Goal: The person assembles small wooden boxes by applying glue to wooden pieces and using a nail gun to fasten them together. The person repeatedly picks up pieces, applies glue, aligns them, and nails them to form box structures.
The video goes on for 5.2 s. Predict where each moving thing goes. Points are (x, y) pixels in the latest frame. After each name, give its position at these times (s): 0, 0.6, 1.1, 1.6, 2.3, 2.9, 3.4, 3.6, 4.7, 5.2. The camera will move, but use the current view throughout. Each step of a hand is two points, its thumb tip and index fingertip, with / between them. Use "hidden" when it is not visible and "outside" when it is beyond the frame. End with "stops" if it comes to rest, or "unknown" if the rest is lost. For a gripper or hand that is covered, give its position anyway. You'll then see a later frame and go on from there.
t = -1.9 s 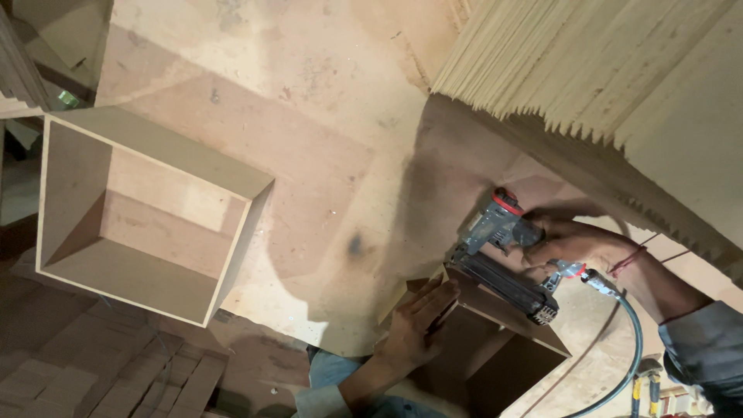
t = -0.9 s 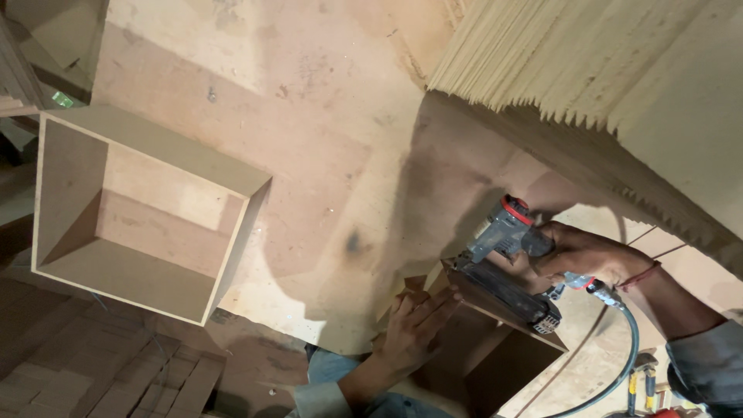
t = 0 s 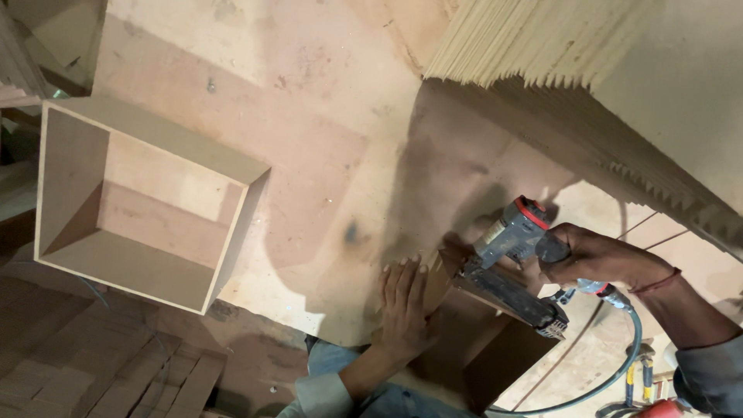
grey and red pneumatic nail gun: (513, 258) (519, 255) (520, 255) (368, 279) (380, 269) (386, 269) (385, 272) (385, 272) (390, 289) (383, 304)
open wooden box frame: (470, 334) (468, 333) (458, 336) stops
left hand: (439, 303)/(421, 266) (439, 304)/(422, 266) (427, 300)/(420, 258) (324, 242)/(355, 230) (369, 242)/(390, 223) (374, 243)/(392, 223) (369, 252)/(385, 234) (367, 248)/(386, 232) (371, 262)/(385, 242) (362, 268)/(370, 249)
right hand: (552, 279)/(548, 281) (555, 282)/(543, 281) (535, 271)/(513, 258) (318, 303)/(383, 277) (337, 277)/(394, 267) (336, 280)/(397, 269) (332, 282)/(395, 272) (333, 284)/(395, 275) (332, 302)/(399, 294) (325, 326)/(400, 313)

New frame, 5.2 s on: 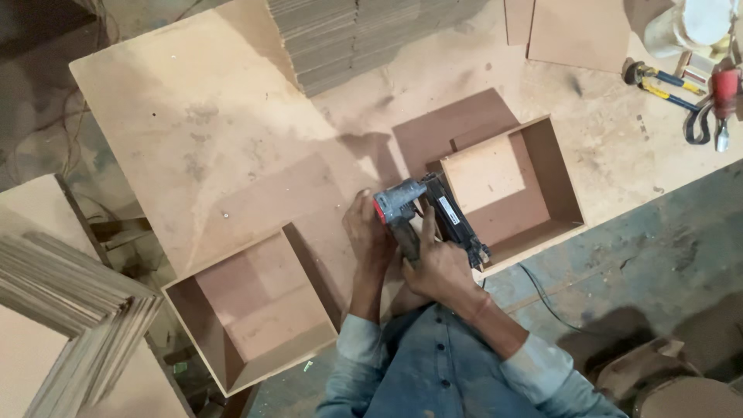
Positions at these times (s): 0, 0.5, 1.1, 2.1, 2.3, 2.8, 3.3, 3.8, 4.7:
grey and red pneumatic nail gun: (424, 214) (573, 304) (504, 340) (454, 304) (453, 303) (457, 304) (456, 303) (457, 304) (464, 309)
open wooden box frame: (506, 195) (502, 190) (497, 187) (487, 192) (486, 192) (491, 195) (492, 193) stops
left hand: (393, 213)/(378, 193) (462, 284)/(479, 242) (468, 265)/(500, 257) (460, 256)/(473, 261) (459, 255)/(471, 260) (470, 271)/(509, 258) (474, 270)/(506, 258) (471, 268)/(506, 258) (486, 267)/(512, 264)
right hand: (409, 263)/(438, 207) (562, 326)/(588, 297) (516, 345)/(509, 342) (469, 303)/(452, 302) (467, 302)/(451, 302) (469, 308)/(453, 305) (467, 307)/(452, 304) (468, 308)/(453, 306) (472, 315)/(460, 313)

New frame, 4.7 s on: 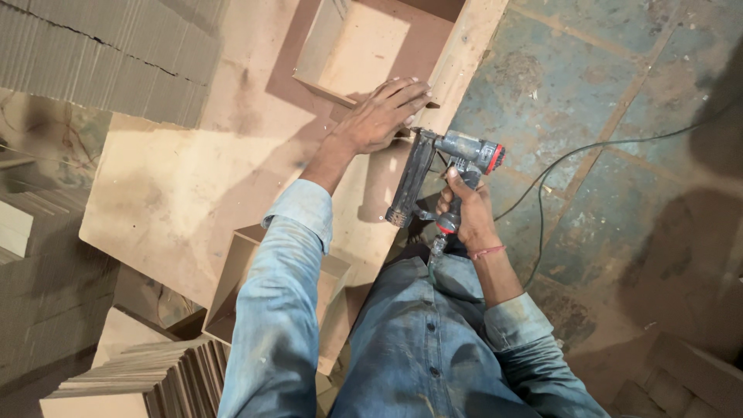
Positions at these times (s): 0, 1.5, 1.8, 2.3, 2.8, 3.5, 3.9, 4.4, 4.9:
grey and red pneumatic nail gun: (443, 172) (418, 177) (417, 177) (417, 176) (415, 176) (522, 64) outside outside outside
open wooden box frame: (378, 49) (378, 60) (378, 60) (378, 60) (378, 60) (382, 39) (384, 44) (389, 51) outside
left hand: (417, 118)/(436, 93) (401, 164)/(392, 158) (402, 164)/(391, 157) (399, 164)/(387, 158) (399, 163)/(386, 157) (371, 103)/(357, 116) (369, 111)/(357, 116) (378, 125)/(361, 126) (349, 57)/(290, 60)
right hand: (452, 171)/(445, 179) (398, 220)/(414, 182) (400, 224)/(417, 182) (397, 225)/(415, 178) (394, 224)/(411, 181) (548, 104)/(576, 57) outside outside outside

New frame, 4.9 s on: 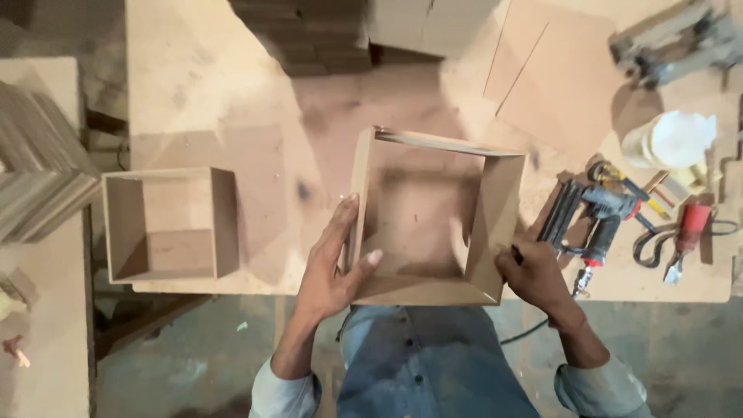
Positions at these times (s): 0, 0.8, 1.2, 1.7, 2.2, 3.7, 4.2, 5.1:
open wooden box frame: (434, 218) (272, 241) (292, 257) (142, 217) (145, 211) (131, 58) (136, 53) (122, 52)
open wooden box frame: (167, 225) (167, 225) (167, 225) (167, 225) (175, 213) (174, 81) (179, 75) (163, 81)
left hand: (369, 255)/(350, 204) (210, 343)/(165, 267) (233, 332)/(209, 285) (61, 296)/(80, 257) (75, 281)/(98, 252) (53, 124)/(69, 111) (62, 118)/(74, 106) (327, 248)/(331, 239)
right hand: (499, 254)/(504, 258) (378, 226)/(382, 200) (332, 187)/(323, 154) (197, 172)/(193, 148) (179, 143)/(181, 135) outside outside outside

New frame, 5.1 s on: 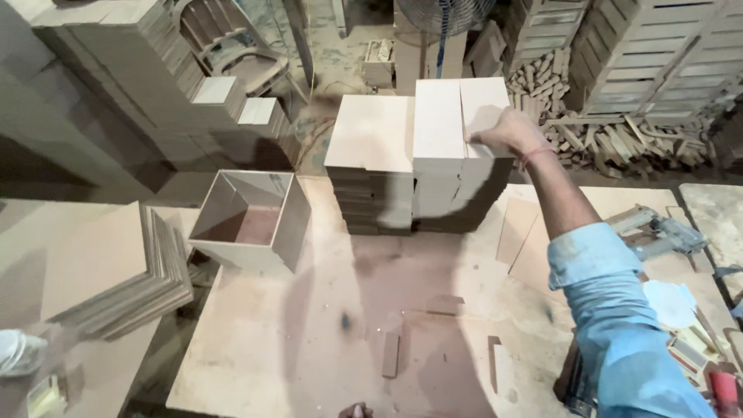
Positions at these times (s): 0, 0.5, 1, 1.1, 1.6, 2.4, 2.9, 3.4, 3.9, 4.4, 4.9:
rectangular wooden panel: (485, 110) (481, 109) (357, 332) (324, 374) outside outside (477, 408) (432, 403) (468, 404) (452, 390) (400, 397)
rectangular wooden panel: (485, 114) (481, 113) (362, 333) (342, 378) outside outside (478, 409) (434, 404) (471, 405) (454, 391) (402, 398)
wooden-handled glue brush: hidden hidden hidden (697, 326) (697, 326) (697, 326) (697, 326) (703, 312) (717, 341) (527, 386) outside
left hand: (363, 381)/(365, 375) (337, 391)/(341, 388) (323, 370)/(356, 338) (316, 370)/(355, 345) outside/(393, 385) outside/(489, 405) outside/(478, 401) outside/(428, 382) outside/(468, 383) outside/(459, 376) outside/(410, 391)
right hand: (464, 139)/(493, 130) (452, 135)/(483, 127) (381, 401)/(390, 358) outside/(367, 391) outside/(421, 413) outside/(501, 401) (553, 407)/(536, 352) (707, 326)/(708, 307) (684, 328)/(685, 329) (535, 405)/(523, 402) outside

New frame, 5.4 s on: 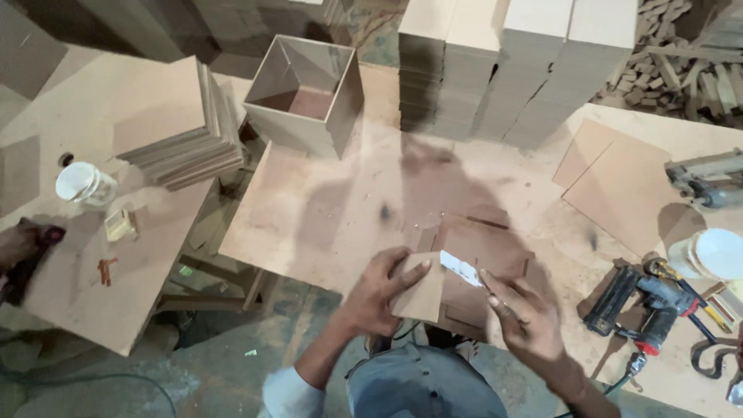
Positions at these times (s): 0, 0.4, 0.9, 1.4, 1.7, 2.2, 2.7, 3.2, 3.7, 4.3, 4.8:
rectangular wooden panel: (406, 286) (384, 283) (363, 257) (366, 265) (372, 261) (446, 265) (426, 276) (413, 256) (414, 249) (438, 266) (409, 267)
rectangular wooden panel: (406, 287) (384, 286) (364, 259) (366, 266) (372, 262) (448, 265) (428, 277) (413, 257) (414, 250) (440, 268) (548, 279)
wooden-handled glue brush: (482, 282) (493, 310) (461, 292) (455, 309) (455, 307) (498, 283) (510, 257) (460, 339) (468, 348) outside outside
left hand: (409, 308)/(428, 264) (386, 312)/(425, 262) (346, 266)/(355, 227) (337, 269)/(351, 223) (343, 265)/(356, 221) (458, 287)/(420, 246) (412, 284)/(419, 277) (398, 261)/(403, 259) (398, 257)/(401, 250) (440, 291)/(426, 277) (396, 271)/(401, 270)
right hand: (491, 300)/(483, 273) (517, 314)/(492, 302) (472, 310)/(467, 282) (471, 318)/(463, 302) (477, 328)/(465, 308) (455, 286)/(494, 255) (504, 285)/(506, 255) (476, 357)/(462, 329) (492, 354)/(472, 335) (706, 247)/(716, 236) (547, 295)/(547, 288)

